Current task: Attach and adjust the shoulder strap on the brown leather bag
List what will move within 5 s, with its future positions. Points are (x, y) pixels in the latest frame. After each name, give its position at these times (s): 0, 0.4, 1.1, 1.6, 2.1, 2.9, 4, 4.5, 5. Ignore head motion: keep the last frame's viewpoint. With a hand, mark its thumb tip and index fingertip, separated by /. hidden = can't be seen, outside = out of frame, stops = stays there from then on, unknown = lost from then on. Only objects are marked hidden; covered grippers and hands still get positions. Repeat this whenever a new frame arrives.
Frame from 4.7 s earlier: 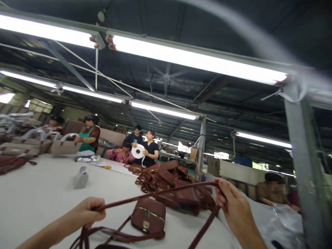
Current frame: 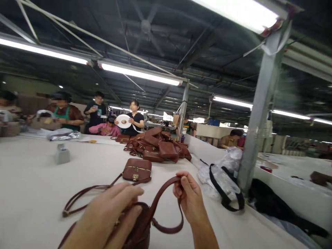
brown leather bag with shoulder strap: (127, 232) (109, 231) (111, 229) (142, 160) (157, 144) (143, 146) (141, 148) (136, 149) (122, 141)
right hand: (182, 176)/(178, 176) (196, 176)/(192, 173) (215, 156)/(210, 155) (201, 126)/(193, 129) (179, 123)/(174, 129) (147, 146)/(152, 156) (147, 155)/(143, 146) unknown

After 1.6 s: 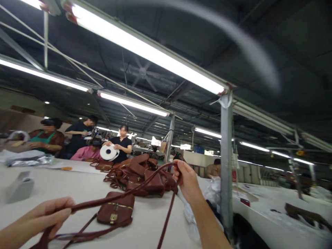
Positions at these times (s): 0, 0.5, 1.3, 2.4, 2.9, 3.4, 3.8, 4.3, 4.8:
brown leather bag with shoulder strap: (130, 193) (145, 176) (132, 178) (130, 180) (125, 181) (114, 173) (111, 175) outside outside
right hand: (179, 162)/(174, 162) (163, 159)/(159, 163) (136, 179)/(139, 188) (135, 187)/(132, 177) unknown

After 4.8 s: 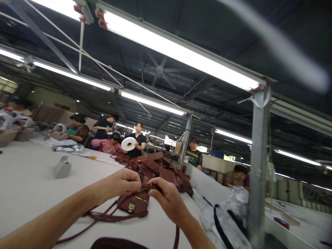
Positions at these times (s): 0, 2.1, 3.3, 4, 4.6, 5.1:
brown leather bag with shoulder strap: (118, 244) (168, 170) outside (105, 237) (131, 218) (120, 237)
right hand: (149, 190)/(147, 188) (164, 170)/(163, 168) (165, 171)/(169, 181) (183, 179)/(186, 190) (165, 180)/(173, 196) (169, 193)/(168, 195)

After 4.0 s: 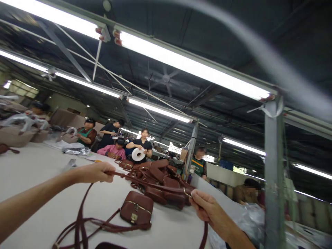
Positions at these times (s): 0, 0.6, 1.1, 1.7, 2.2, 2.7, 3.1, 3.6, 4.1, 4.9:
brown leather bag with shoulder strap: (110, 246) (138, 228) (126, 247) (161, 208) (159, 213) (160, 213) (159, 211) (125, 246) outside outside
left hand: (108, 183)/(105, 182) (178, 202)/(171, 208) (162, 203)/(165, 205) (155, 212)/(151, 210) (156, 216)/(151, 217) (162, 217)/(155, 216) (159, 216)/(151, 216) (167, 208)/(162, 208) (174, 198)/(163, 199) (165, 185)/(161, 189)
right hand: (190, 190)/(193, 202) (172, 189)/(179, 208) (176, 203)/(175, 206) (166, 214)/(165, 207) (162, 219)/(163, 214) (156, 222)/(158, 214) (164, 215)/(166, 208) (169, 211)/(170, 203) (174, 200)/(175, 195) (162, 179)/(161, 182)

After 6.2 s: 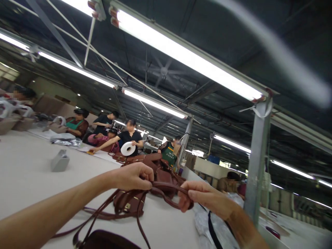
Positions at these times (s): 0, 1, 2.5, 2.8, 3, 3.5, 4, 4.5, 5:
brown leather bag with shoulder strap: (108, 242) outside (119, 233) (123, 221) (125, 223) (104, 233) (106, 233) (81, 210) (87, 216)
left hand: (149, 189)/(147, 189) (139, 204)/(142, 212) (102, 175)/(103, 174) (114, 178)/(114, 182) (127, 178)/(126, 181) (127, 191)/(126, 191) (125, 200)/(135, 182) (99, 168)/(110, 165) (111, 210)/(125, 202)
right hand: (184, 188)/(179, 197) (200, 169)/(204, 183) unknown

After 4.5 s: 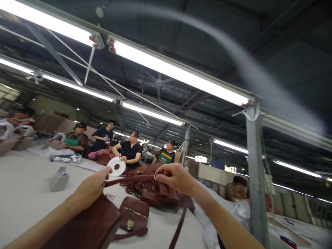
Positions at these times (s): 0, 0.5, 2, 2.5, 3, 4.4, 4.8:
brown leather bag with shoulder strap: (86, 227) (93, 231) (153, 189) (144, 202) outside (148, 199) outside
left hand: (101, 183)/(112, 179) (115, 224)/(128, 215) (154, 185)/(152, 196) (137, 208)/(129, 228) (115, 240)/outside (114, 232)/(118, 235) unknown
right hand: (154, 180)/(152, 181) (166, 173)/(165, 173) (151, 177)/(159, 190) (160, 190)/(156, 193) (176, 182)/(174, 184) (201, 176)/(196, 178) (197, 189)/(192, 190)

